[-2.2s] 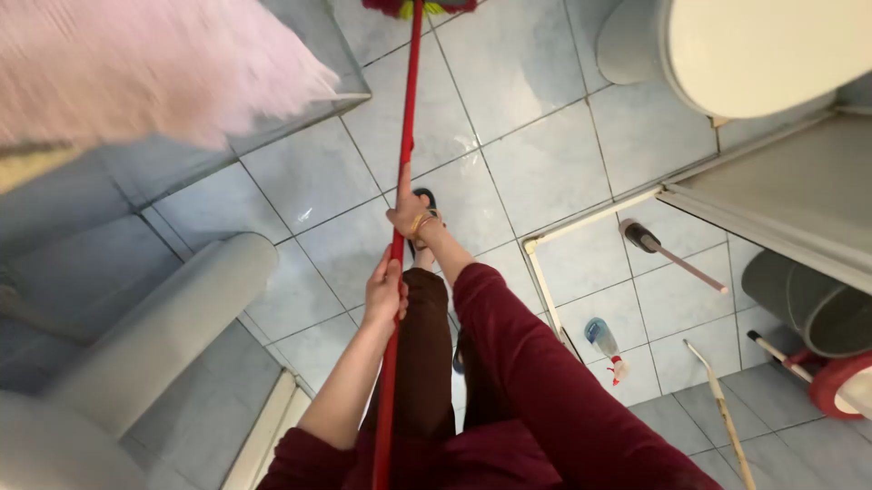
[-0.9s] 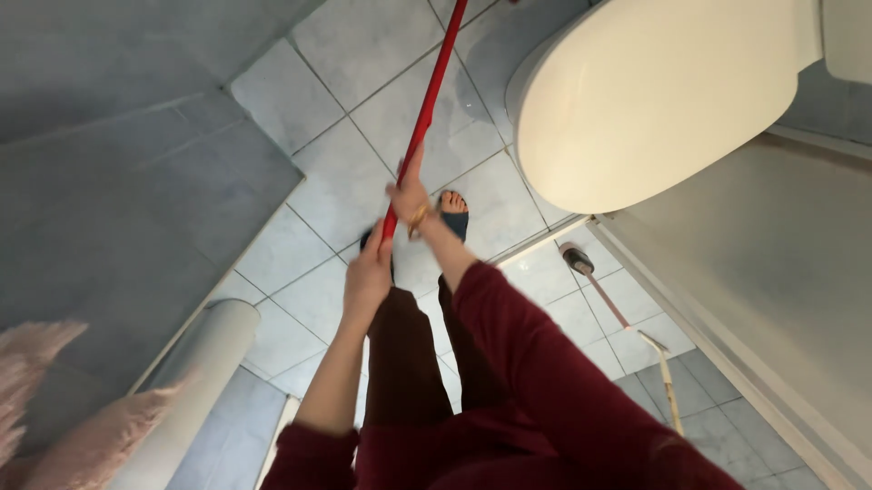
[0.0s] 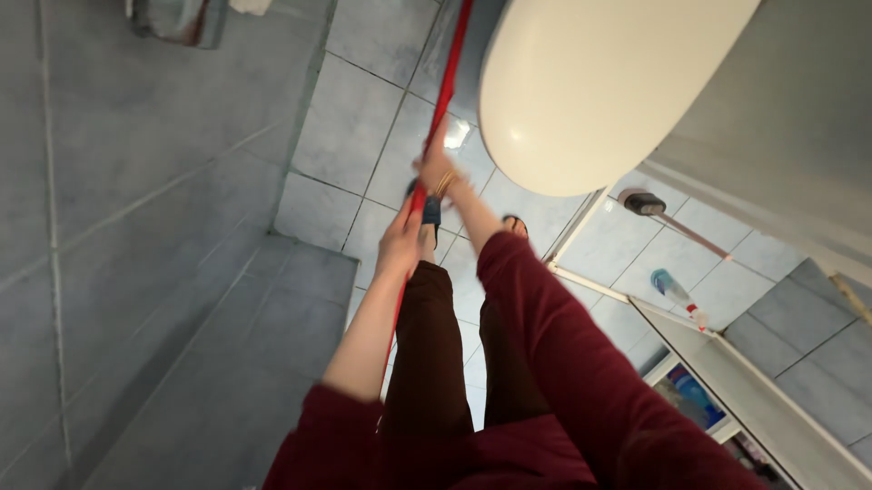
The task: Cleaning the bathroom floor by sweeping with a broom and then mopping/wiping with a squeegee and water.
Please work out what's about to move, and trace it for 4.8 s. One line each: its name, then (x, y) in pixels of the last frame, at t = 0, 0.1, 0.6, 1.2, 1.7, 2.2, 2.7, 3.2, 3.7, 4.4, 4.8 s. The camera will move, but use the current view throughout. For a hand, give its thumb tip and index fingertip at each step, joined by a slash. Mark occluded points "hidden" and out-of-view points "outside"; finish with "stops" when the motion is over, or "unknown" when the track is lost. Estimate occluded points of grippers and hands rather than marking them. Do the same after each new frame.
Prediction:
red-handled broom: (441, 109) (423, 151) (492, 298) (610, 206) (591, 195) (610, 218) (617, 199) (590, 212) (513, 263) (485, 285) (599, 333)
left hand: (412, 216)/(409, 200) (397, 282)/(395, 267) (460, 417)/(450, 394) (644, 227)/(639, 209) (572, 265)/(568, 253) (632, 237)/(622, 223) (632, 210)/(636, 222) (608, 229)/(594, 234) (470, 357)/(450, 361) (410, 347)/(387, 334) (584, 332)/(576, 324)
right hand: (416, 164)/(445, 117) (401, 225)/(415, 190) (449, 360)/(481, 324) (611, 165)/(650, 136) (565, 224)/(602, 192) (610, 187)/(651, 155) (610, 162)/(631, 120) (592, 174)/(628, 136) (454, 304)/(487, 287) (448, 313)/(469, 291) (647, 404)/(688, 371)

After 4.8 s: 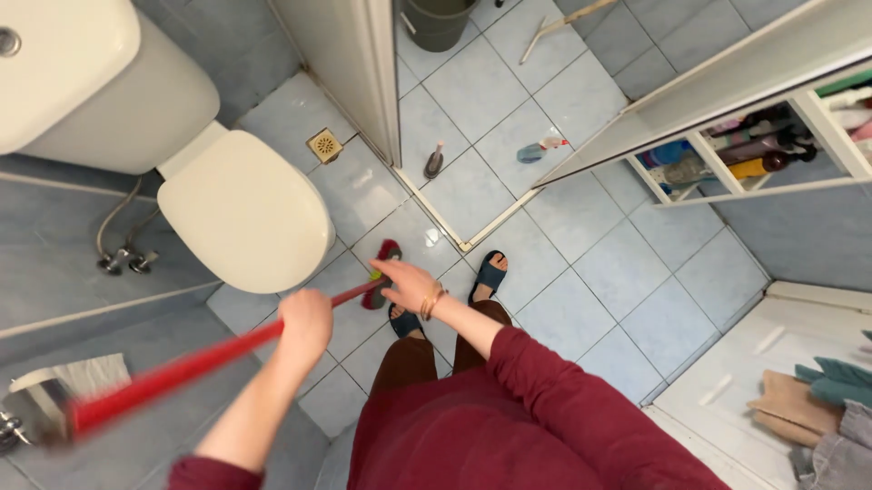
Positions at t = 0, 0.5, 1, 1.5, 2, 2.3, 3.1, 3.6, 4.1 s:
red-handled broom: (341, 298) (395, 151) outside (621, 12) outside outside (713, 73) (687, 54) (687, 54)
left hand: (317, 313)/(318, 313) (468, 199)/(473, 182) outside outside outside outside outside outside outside
right hand: (382, 293)/(371, 259) (430, 229)/(427, 215) (624, 40)/(637, 14) outside outside outside/(711, 8) (785, 37)/(771, 58) (693, 54)/(709, 74) (588, 64)/(598, 69)

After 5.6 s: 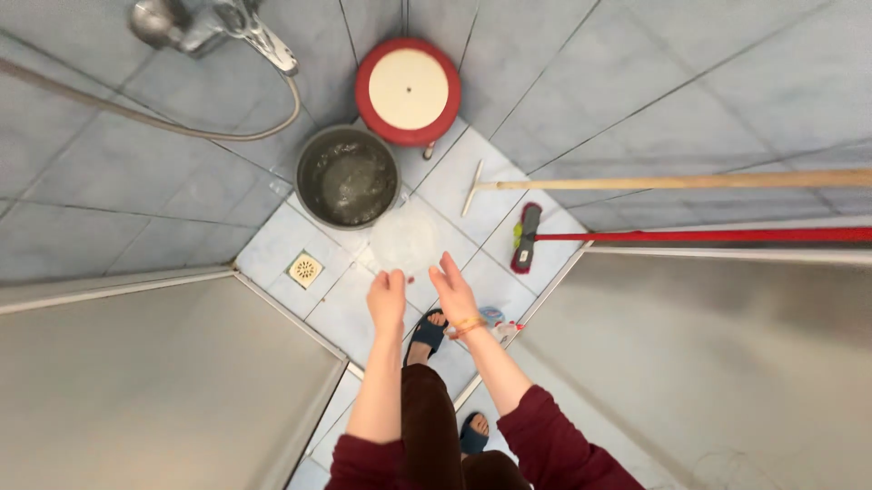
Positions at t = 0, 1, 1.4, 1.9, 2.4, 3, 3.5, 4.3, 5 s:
clear plastic measuring jug: (407, 238) outside outside outside (565, 423) (566, 374) (582, 442) outside outside
left hand: (395, 270)/(400, 282) outside outside outside (528, 425)/(525, 433) (553, 358)/(540, 364) (546, 439)/(531, 450) outside outside
right hand: (433, 270)/(447, 252) outside outside outside (545, 433)/(555, 422) (568, 457)/(568, 447) outside/(567, 484) outside outside/(548, 485)

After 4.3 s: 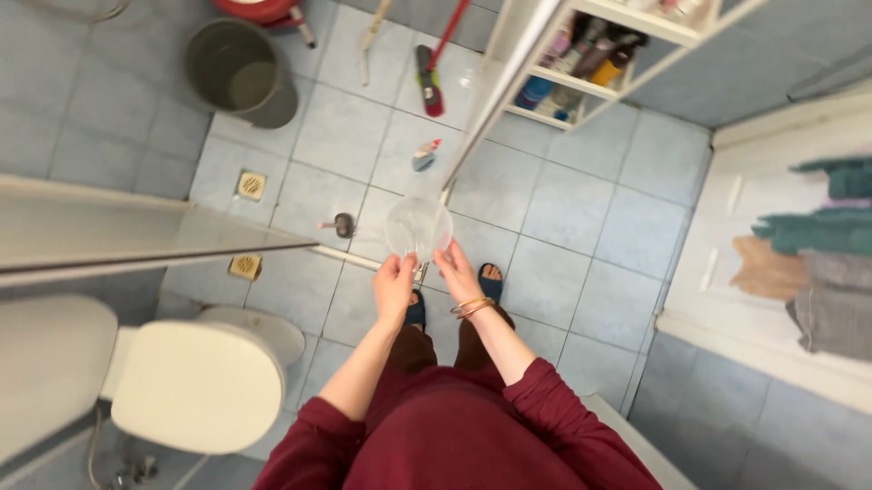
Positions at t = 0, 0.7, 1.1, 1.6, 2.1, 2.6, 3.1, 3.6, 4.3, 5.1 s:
clear plastic measuring jug: (418, 229) (392, 170) (319, 87) (238, 60) (241, 75) (244, 88) (263, 83) (373, 147) (452, 247) (589, 209)
left hand: (410, 256)/(411, 275) (396, 198)/(399, 214) (329, 116)/(336, 138) (245, 78)/(247, 91) (272, 112)/(270, 112) (237, 95)/(240, 102) (264, 107)/(274, 116) (366, 175)/(378, 184) (431, 265)/(430, 268) (568, 217)/(560, 227)
right hand: (436, 252)/(441, 236) (404, 190)/(417, 161) (329, 102)/(352, 81) (273, 68)/(288, 58) (336, 119)/(340, 116) (333, 108)/(338, 106) (317, 106)/(326, 99) (390, 164)/(406, 152) (450, 273)/(470, 252) (587, 226)/(595, 225)

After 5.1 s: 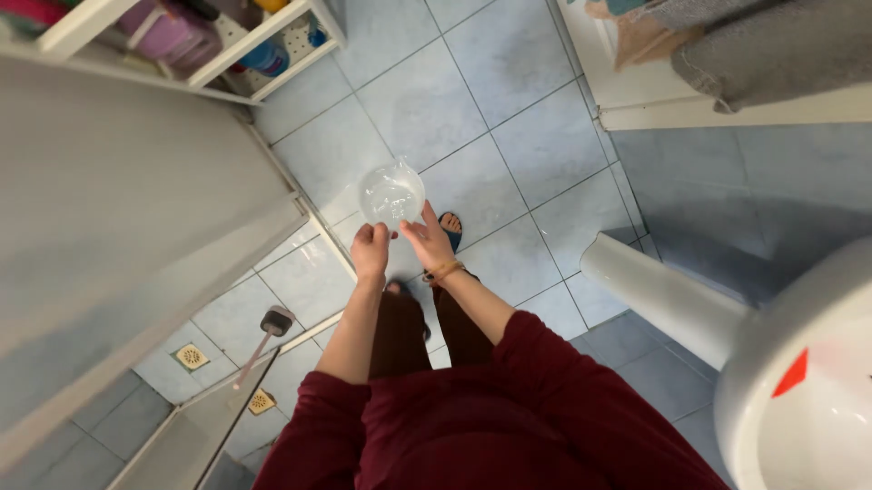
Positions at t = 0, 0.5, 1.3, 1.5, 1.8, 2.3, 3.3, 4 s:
clear plastic measuring jug: (392, 195) (371, 87) (425, 69) (411, 89) (381, 82) (480, 135) (469, 253) (340, 451)
left hand: (382, 226)/(388, 236) (367, 101)/(372, 121) (429, 75)/(412, 85) (416, 100)/(397, 106) (398, 97)/(384, 101) (501, 156)/(499, 156) (461, 296)/(448, 303) outside
right hand: (401, 225)/(416, 197) (426, 138)/(434, 131) (426, 148)/(430, 144) (424, 156)/(429, 152) (434, 177)/(438, 173) (484, 214)/(484, 210) (488, 271)/(494, 242) (382, 427)/(366, 389)

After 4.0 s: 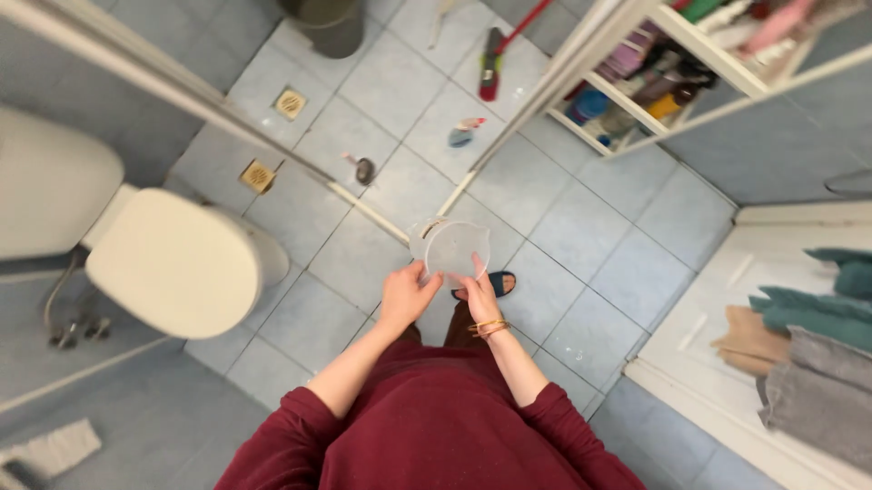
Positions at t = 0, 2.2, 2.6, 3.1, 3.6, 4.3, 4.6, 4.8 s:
clear plastic measuring jug: (452, 249) hidden (327, 10) (340, 7) (434, 125) (565, 258) (606, 292) (640, 310)
right hand: (467, 276)/(477, 253) (402, 70)/(402, 71) (399, 55)/(399, 54) (393, 46)/(394, 34) (446, 183)/(453, 177) (553, 282)/(578, 290) (594, 304)/(598, 326) (629, 311)/(627, 339)

